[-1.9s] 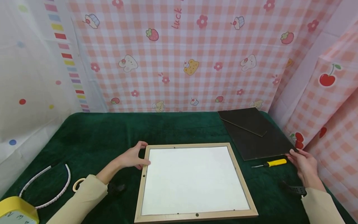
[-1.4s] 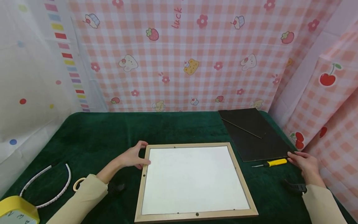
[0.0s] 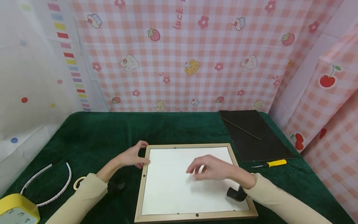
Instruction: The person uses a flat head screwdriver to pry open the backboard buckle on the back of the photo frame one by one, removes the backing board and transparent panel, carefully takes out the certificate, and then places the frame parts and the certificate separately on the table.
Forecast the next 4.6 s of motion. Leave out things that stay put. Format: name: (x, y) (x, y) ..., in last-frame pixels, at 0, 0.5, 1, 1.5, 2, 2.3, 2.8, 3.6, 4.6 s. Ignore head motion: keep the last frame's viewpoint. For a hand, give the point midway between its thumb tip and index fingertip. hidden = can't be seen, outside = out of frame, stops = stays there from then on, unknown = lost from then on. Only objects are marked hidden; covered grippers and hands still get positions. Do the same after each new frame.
pink-bordered paper certificate: (189, 180) (189, 180) (189, 180) (193, 172) (194, 170) (197, 167) (202, 181) (230, 159) (255, 167)
right hand: (189, 173) (156, 203) (150, 208) (151, 210) (151, 201) (156, 189) (181, 160) (252, 144) (293, 155)

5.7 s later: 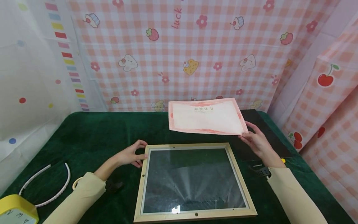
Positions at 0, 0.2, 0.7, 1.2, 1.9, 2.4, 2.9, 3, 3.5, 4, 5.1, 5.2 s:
pink-bordered paper certificate: (206, 117) (199, 118) (188, 124) (186, 127) stops
transparent plastic panel: (192, 179) (192, 179) (192, 179) (192, 179) (192, 179) (192, 179) (192, 179) (192, 175) (191, 173) (192, 170) (209, 170) (216, 167)
right hand: (239, 127) (232, 125) (219, 125) (217, 128) (187, 165) (172, 212) (172, 213) (173, 212) (173, 212) (154, 200) (185, 156) (196, 151)

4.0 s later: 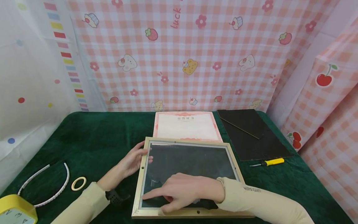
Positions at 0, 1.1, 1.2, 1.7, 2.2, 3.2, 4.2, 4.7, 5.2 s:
transparent plastic panel: (190, 169) (208, 169) (215, 167) (244, 149) (246, 140) (209, 124) (145, 130) (132, 131) hidden
left hand: (149, 144) (149, 149) (149, 150) (149, 152) (150, 152) (147, 174) (145, 187) (145, 187) unknown
right hand: (153, 200) (184, 156) (195, 151) (260, 120) (282, 103) (240, 122) (182, 124) (166, 126) unknown

